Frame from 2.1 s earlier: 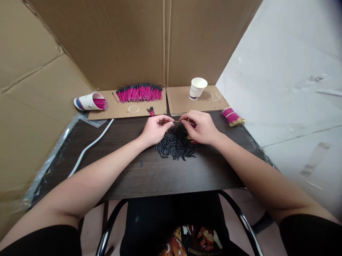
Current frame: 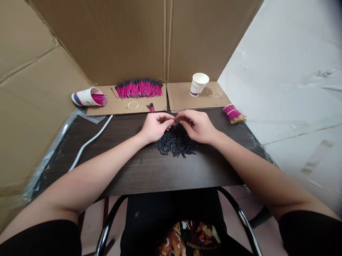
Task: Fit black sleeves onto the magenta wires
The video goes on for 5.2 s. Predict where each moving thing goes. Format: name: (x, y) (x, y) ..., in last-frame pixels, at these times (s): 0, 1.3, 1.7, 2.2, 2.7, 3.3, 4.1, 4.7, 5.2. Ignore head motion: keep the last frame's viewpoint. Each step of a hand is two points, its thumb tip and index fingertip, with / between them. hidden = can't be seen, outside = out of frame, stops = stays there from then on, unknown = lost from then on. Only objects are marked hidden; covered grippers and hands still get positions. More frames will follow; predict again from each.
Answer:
small black sleeve: (175, 119) (176, 118) (176, 118) (176, 119) (176, 118) (176, 118) (175, 118) (173, 119) (163, 114)
right hand: (182, 121)/(177, 122) (182, 122)/(180, 123) (182, 122)/(181, 123) (181, 122)/(180, 123) (181, 121)/(180, 124) (181, 122)/(180, 124) (181, 122)/(180, 124) (179, 123)/(179, 123) (176, 126)/(182, 124)

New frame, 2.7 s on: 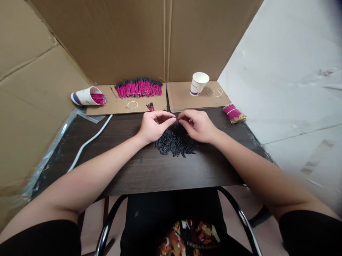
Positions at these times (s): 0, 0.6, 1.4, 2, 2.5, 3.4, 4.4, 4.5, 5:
magenta wire with brass terminal: (178, 119) (179, 119) (179, 119) (177, 120) (176, 122) (151, 114) hidden hidden hidden
small black sleeve: (176, 118) (176, 118) (175, 118) (173, 118) (163, 113) (147, 106) hidden hidden hidden
left hand: (177, 120)/(175, 118) (177, 120)/(175, 118) (177, 121)/(175, 118) (179, 123)/(177, 121) (179, 121)/(177, 121) (147, 112)/(146, 116) (151, 112)/(150, 114) (153, 112)/(152, 113) (172, 125)/(172, 127)
right hand: (181, 121)/(179, 123) (181, 121)/(180, 123) (181, 121)/(180, 123) (179, 122)/(179, 123) (176, 125)/(182, 124) (178, 129)/(180, 126) (197, 124)/(196, 124) (200, 125)/(199, 126) (196, 128)/(198, 129)

